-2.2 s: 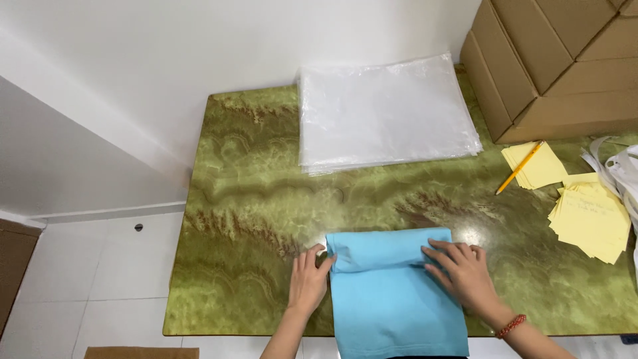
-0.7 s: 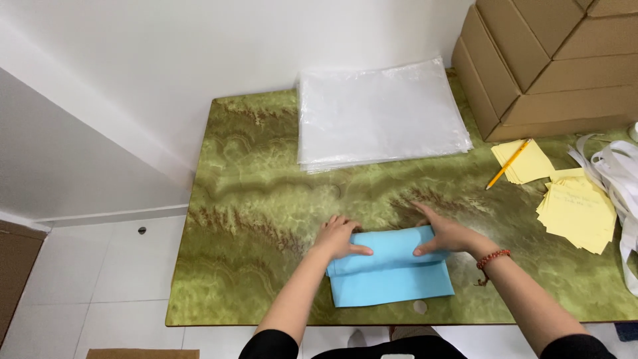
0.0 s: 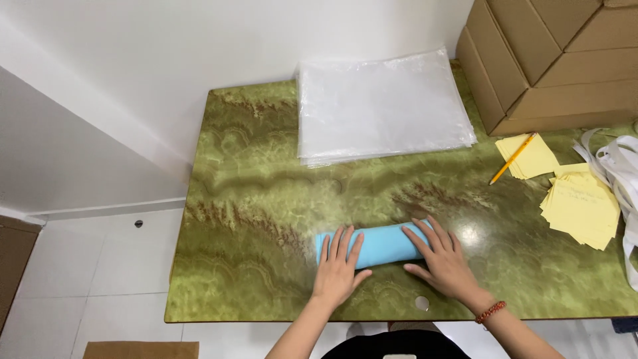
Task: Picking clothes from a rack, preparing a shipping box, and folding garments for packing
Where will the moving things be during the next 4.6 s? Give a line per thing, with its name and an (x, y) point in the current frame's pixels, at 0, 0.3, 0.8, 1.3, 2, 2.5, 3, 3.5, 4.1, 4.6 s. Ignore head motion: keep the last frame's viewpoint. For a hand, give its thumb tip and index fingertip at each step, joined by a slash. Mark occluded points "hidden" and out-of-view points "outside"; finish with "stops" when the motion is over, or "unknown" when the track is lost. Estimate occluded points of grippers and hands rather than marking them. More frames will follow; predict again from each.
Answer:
light blue shirt: (379, 245) (382, 249) (312, 234) (217, 254) (201, 251) (194, 249) (193, 259) hidden hidden hidden
left hand: (373, 271)/(362, 234) (379, 270)/(375, 241) (322, 250)/(314, 221) (232, 255)/(206, 240) (222, 254)/(192, 235) (201, 244)/(181, 235) (277, 268)/(263, 249) (400, 248)/(405, 230) outside unknown
right hand: (405, 267)/(405, 230) (415, 264)/(407, 240) (389, 265)/(392, 232) (313, 292)/(304, 266) (319, 291)/(312, 263) (318, 288)/(309, 262) (321, 286)/(322, 247) (536, 278)/(550, 257) outside unknown

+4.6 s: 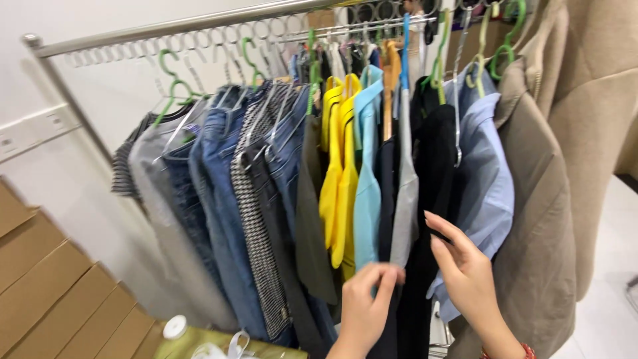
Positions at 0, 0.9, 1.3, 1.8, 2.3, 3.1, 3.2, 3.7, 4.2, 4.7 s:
grey T-shirt: (404, 194) (404, 200) (414, 213) (409, 220) (400, 224) (409, 224) (419, 237) (433, 278) (468, 340) outside
blue plastic hanger: (405, 58) (405, 58) (405, 58) (405, 58) (382, 99) (376, 91) (376, 82) (395, 67) (395, 67) hidden
left hand: (391, 270)/(400, 281) (415, 139)/(395, 107) (424, 140)/(403, 128) (417, 161)/(405, 155) (397, 167)/(392, 171) (396, 151)/(397, 129) (394, 137)/(391, 107) (416, 124)/(410, 84) (397, 294)/(411, 276) outside
right hand: (434, 242)/(427, 219) (403, 231)/(419, 239) (432, 214)/(441, 219) (406, 190)/(418, 166) (407, 191)/(408, 174) (443, 193)/(444, 182) (444, 191)/(442, 180) (448, 208)/(439, 203) (461, 257)/(446, 259) outside

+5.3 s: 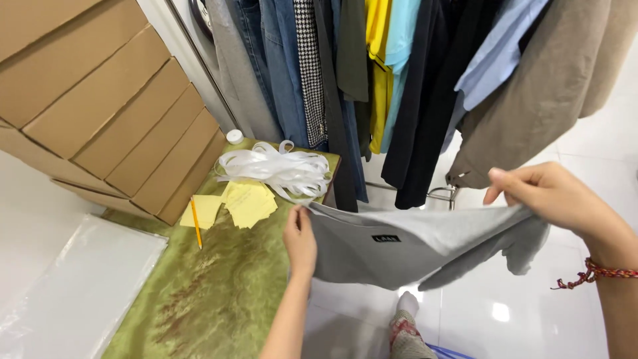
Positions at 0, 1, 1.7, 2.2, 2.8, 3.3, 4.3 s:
grey T-shirt: (404, 244) (406, 249) (386, 265) (373, 286) (355, 277) (369, 283) (388, 257)
left hand: (303, 210)/(310, 210) (293, 194)/(301, 197) (288, 217)/(293, 218) (271, 229)/(277, 228) (272, 236)/(277, 234) (286, 247)/(292, 241) (315, 210)/(316, 211)
right hand: (488, 178)/(489, 210) (512, 200)/(517, 201) (480, 229)/(468, 245) (457, 242)/(461, 245) (454, 238)/(448, 259) (447, 218)/(445, 219) (451, 213)/(455, 207)

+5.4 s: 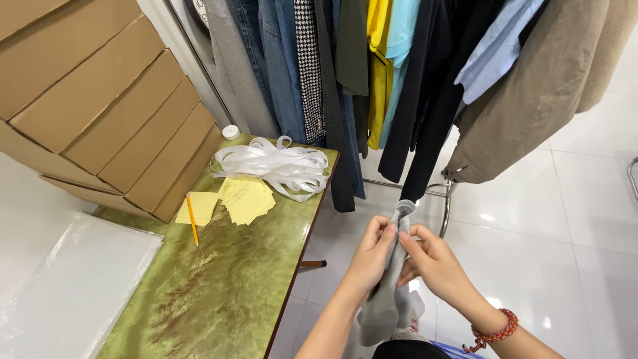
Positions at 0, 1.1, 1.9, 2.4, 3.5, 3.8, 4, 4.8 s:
grey T-shirt: (387, 284) (392, 293) (387, 269) (421, 247) (423, 249) (388, 247) (357, 251) (252, 339)
left hand: (392, 225)/(395, 234) (391, 228)/(392, 239) (390, 222)/(383, 216) (391, 251)/(376, 229) (370, 255)/(370, 253) (295, 283)/(297, 281) (277, 306)/(277, 305) outside
right hand: (401, 234)/(400, 247) (406, 230)/(404, 228) (409, 206)/(415, 202) (431, 179)/(433, 168) (450, 170)/(447, 156) (445, 155)/(448, 141) (399, 165)/(391, 155) (269, 261)/(266, 240)

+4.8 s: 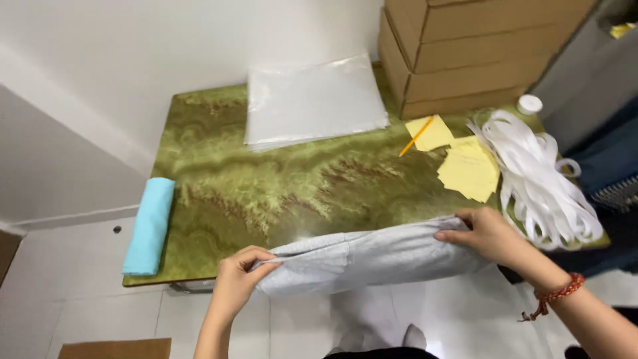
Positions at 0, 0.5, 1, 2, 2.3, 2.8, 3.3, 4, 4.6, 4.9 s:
grey T-shirt: (369, 257) (313, 268) (268, 241) (315, 132) (318, 136) (320, 132) (318, 116) (334, 143) (336, 144) (330, 153)
left hand: (279, 264)/(278, 262) (226, 282)/(229, 287) (154, 247)/(156, 248) (243, 128)/(244, 129) (253, 122)/(245, 119) (265, 137)/(255, 124) (304, 142)/(314, 101) (305, 140)/(306, 136) (312, 114)/(314, 109) (300, 122)/(305, 121)
right hand: (436, 237)/(450, 221) (379, 225)/(367, 221) (323, 179)/(315, 171) (322, 82)/(328, 83) (329, 97)/(336, 98) (287, 153)/(285, 148) (332, 116)/(314, 129) (362, 116)/(368, 110) (362, 106)/(366, 104) (375, 130)/(368, 128)

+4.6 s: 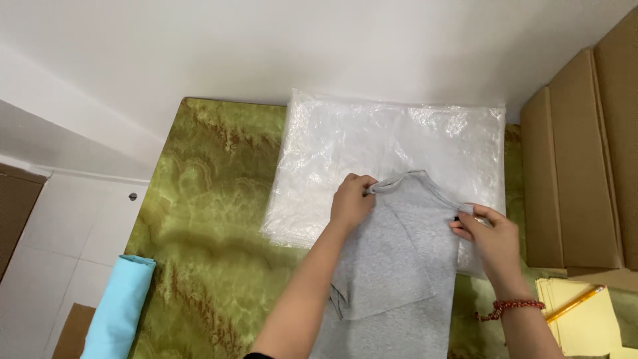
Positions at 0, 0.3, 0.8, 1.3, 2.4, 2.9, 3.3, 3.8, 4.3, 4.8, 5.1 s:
grey T-shirt: (397, 269) (383, 295) (384, 300) (379, 315) (370, 358) outside outside outside outside outside outside
left hand: (370, 199)/(375, 189) (346, 231)/(356, 231) (361, 233)/(372, 213) (354, 259)/(360, 250) (340, 297)/(344, 265) outside/(316, 355) outside/(324, 326) outside outside outside outside
right hand: (461, 217)/(467, 208) (469, 260)/(458, 254) (441, 255)/(437, 240) (436, 289)/(435, 273) (426, 324)/(428, 302) outside outside outside outside outside outside

